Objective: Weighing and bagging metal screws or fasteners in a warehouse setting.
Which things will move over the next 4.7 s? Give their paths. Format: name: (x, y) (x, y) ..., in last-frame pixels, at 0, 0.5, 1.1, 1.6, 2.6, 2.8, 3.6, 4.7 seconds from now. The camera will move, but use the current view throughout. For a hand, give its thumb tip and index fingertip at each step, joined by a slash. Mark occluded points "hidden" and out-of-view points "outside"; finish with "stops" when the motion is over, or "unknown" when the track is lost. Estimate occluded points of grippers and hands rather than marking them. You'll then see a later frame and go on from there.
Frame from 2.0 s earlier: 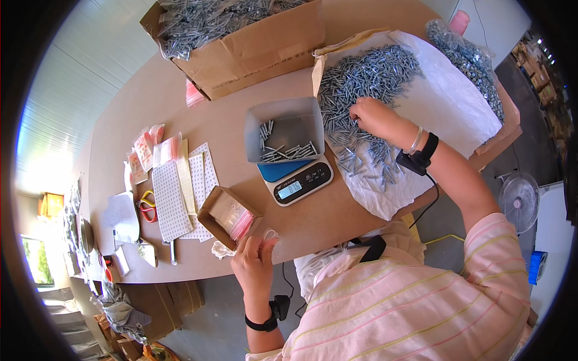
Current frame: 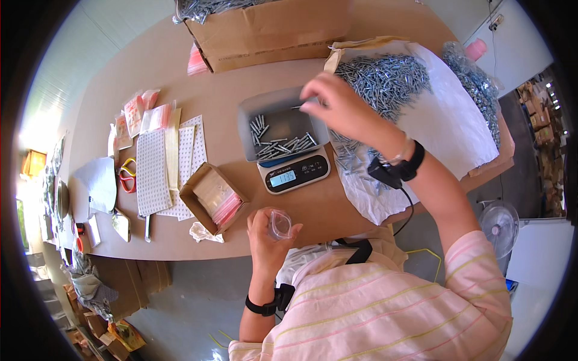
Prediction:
translucent grey plastic tub: (283, 125) (283, 125) (283, 125) (288, 120) (287, 121) (287, 121) (290, 123) (269, 214)
small clear zip bag: (280, 225) (281, 226) (273, 218) (275, 221) (276, 221) (276, 220) (279, 210) (297, 201)
batch of silver screws: (280, 143) (280, 143) (280, 143) (283, 142) (283, 141) (283, 141) (291, 141) (287, 208)
left hand: (300, 228)/(281, 218) (296, 226)/(280, 218) (291, 215)/(278, 215) (292, 219)/(281, 219) (296, 219)/(284, 218) (296, 218)/(286, 216) (294, 207)/(284, 209) (315, 197)/(300, 186)
right hand: (314, 108)/(319, 99) (286, 140)/(287, 134) (325, 85)/(336, 98) (299, 109)/(310, 94) (352, 86)/(361, 72) (345, 87)/(347, 92) (322, 119)/(314, 99) (315, 261)/(319, 182)

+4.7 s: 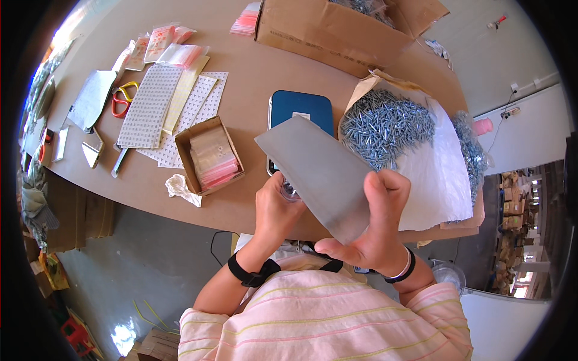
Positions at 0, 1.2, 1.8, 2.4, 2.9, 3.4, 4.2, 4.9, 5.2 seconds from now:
translucent grey plastic tub: (321, 176) (412, 160) (427, 153) (305, 109) (311, 112) stops
small clear zip bag: (290, 190) (268, 209) (268, 211) (284, 211) (287, 211) (291, 211) outside hidden hidden
batch of silver screws: (290, 190) (261, 209) (264, 210) hidden hidden hidden outside hidden hidden
batch of silver screws: hidden hidden (421, 145) hidden hidden (317, 123) stops
left hand: (310, 193)/(298, 178) (290, 220)/(262, 193) (267, 215)/(267, 201) (280, 207)/(282, 205) (279, 198)/(278, 193) (292, 211)/(294, 210) outside (204, 171)/(209, 158) (206, 168)/(207, 164)
right hand: (313, 248)/(363, 167) (385, 169)/(418, 172) (435, 171)/(434, 174) (314, 140)/(328, 123) (313, 210)/(312, 208) (306, 218)/(309, 214) (372, 205)/(378, 200) (357, 182)/(370, 164) (360, 175)/(362, 165)

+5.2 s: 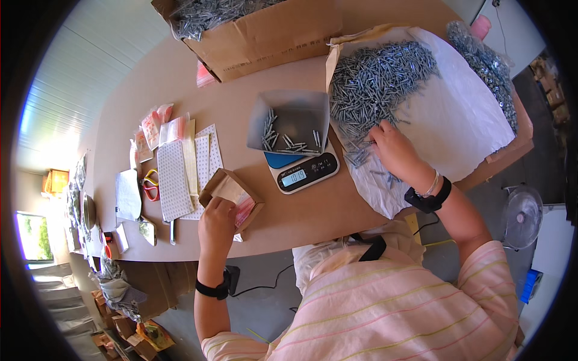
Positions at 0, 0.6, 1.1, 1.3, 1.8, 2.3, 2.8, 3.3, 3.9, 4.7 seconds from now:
translucent grey plastic tub: (289, 123) (289, 123) (289, 123) (289, 123) (289, 123) (289, 123) (295, 120) (290, 182) (260, 203) (284, 194)
small clear zip bag: hidden hidden hidden hidden hidden (240, 227) (285, 234) (297, 212) (307, 200) (312, 206)
batch of silver screws: (285, 140) (285, 140) (285, 140) (285, 140) (285, 140) (285, 140) (284, 136) (260, 201) (216, 231) (231, 224)
left hand: (234, 210)/(234, 206) (241, 213)/(244, 200) (238, 212)/(234, 199) (235, 209)/(237, 199) (230, 201)/(232, 198) (235, 214)/(229, 222) (286, 235)/(276, 241) (307, 211)/(296, 208) (316, 202)/(304, 197) (331, 208)/(313, 200)
right hand: (376, 147)/(373, 137) (323, 129)/(324, 98) (365, 161)/(362, 144) (369, 166)/(366, 150) (381, 169)/(379, 156) (361, 141)/(359, 131) (323, 118)/(323, 110) (323, 174)/(326, 110) (305, 230)/(287, 165) (317, 189)/(318, 123)

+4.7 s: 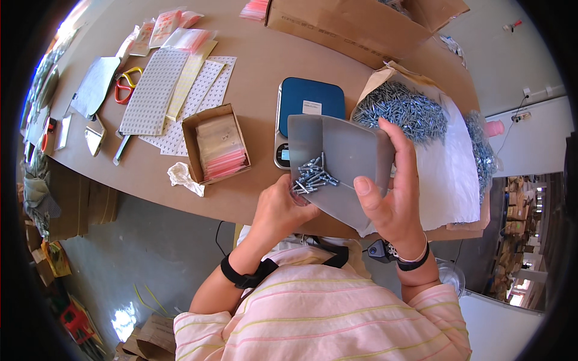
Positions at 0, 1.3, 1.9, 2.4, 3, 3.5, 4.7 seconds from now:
translucent grey plastic tub: (339, 170) (327, 180) (327, 182) (448, 167) (434, 143) (380, 114) (331, 99)
small clear zip bag: (298, 193) (302, 188) (297, 191) (282, 197) (283, 205) (293, 205) (318, 208)
batch of silver screws: (312, 176) (299, 188) (295, 191) (290, 195) (289, 207) (303, 207) (330, 204)
batch of silver screws: hidden hidden hidden hidden hidden (380, 115) (335, 103)
left hand: (319, 204)/(300, 187) (310, 193)/(299, 179) (316, 195)/(301, 179) (307, 204)/(277, 175) (273, 221)/(288, 207) (278, 209)/(291, 205) (299, 214)/(306, 210)
right hand: (355, 181)/(383, 123) (332, 239)/(366, 180) (334, 253)/(368, 201) (429, 180)/(462, 185) (417, 151)/(446, 160) (423, 126)/(405, 120) (328, 217)/(333, 212)

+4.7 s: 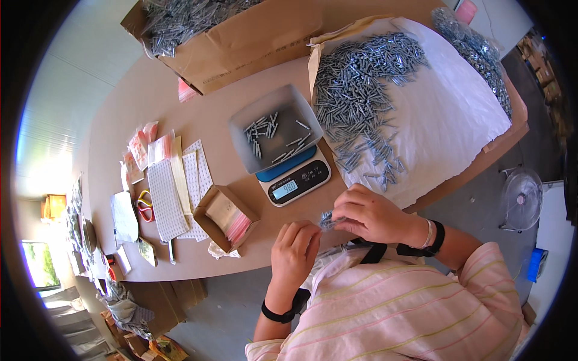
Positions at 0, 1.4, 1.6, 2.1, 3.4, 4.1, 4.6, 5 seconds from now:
small clear zip bag: hidden hidden hidden hidden (271, 246) (292, 248) (291, 244) (282, 235)
left hand: (316, 234)/(317, 230) (213, 211)/(209, 208) (228, 222)/(225, 212) (229, 229)/(226, 220) (281, 243)/(273, 247) (300, 245)/(289, 238) (299, 242)/(290, 238) (301, 234)/(286, 234)
right hand: (340, 226)/(340, 220) (358, 143)/(356, 127) (364, 132)/(362, 125) (292, 122)/(292, 119) (317, 97)/(313, 87) (279, 122)/(274, 116) (288, 120)/(285, 116) (338, 86)/(349, 73)

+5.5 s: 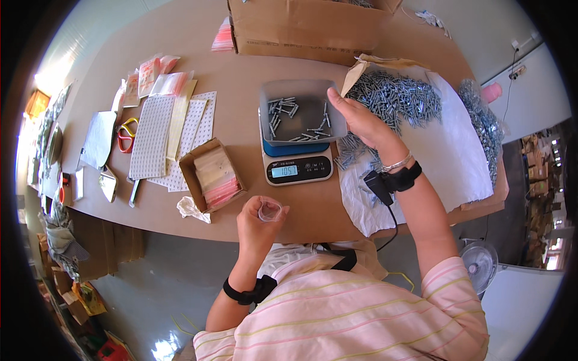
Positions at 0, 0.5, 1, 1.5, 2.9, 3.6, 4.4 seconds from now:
translucent grey plastic tub: (303, 112) (293, 147) (254, 182) (247, 190) (450, 107) (442, 128) (437, 113)
small clear zip bag: (269, 211) (275, 197) (289, 191) (287, 190) (276, 215) (274, 219) (277, 214)
batch of silver screws: (296, 120) (286, 149) (239, 200) (264, 198) (278, 215) (277, 215) (281, 212)
left hand: (285, 209)/(275, 208) (289, 196)/(277, 197) (302, 195)/(288, 191) (303, 190)/(286, 184) (295, 219)/(262, 203) (275, 237)/(273, 214) (273, 222)/(278, 216)
right hand: (331, 90)/(327, 113) (334, 120)/(336, 85) (282, 224)/(302, 128) (282, 251)/(301, 154) (426, 119)/(454, 117) (451, 146)/(442, 142) (420, 125)/(447, 131)

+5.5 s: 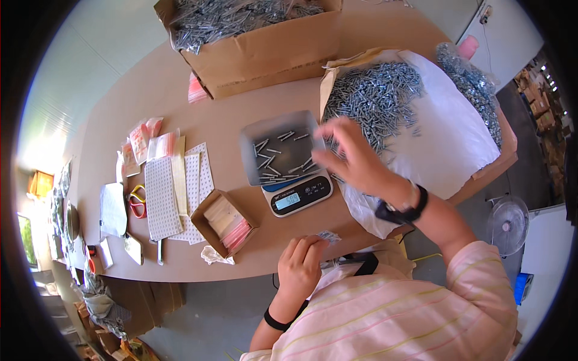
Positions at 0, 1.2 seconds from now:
small clear zip bag: (327, 238) (315, 242)
right hand: (313, 159)/(321, 135) (327, 248)/(324, 240)

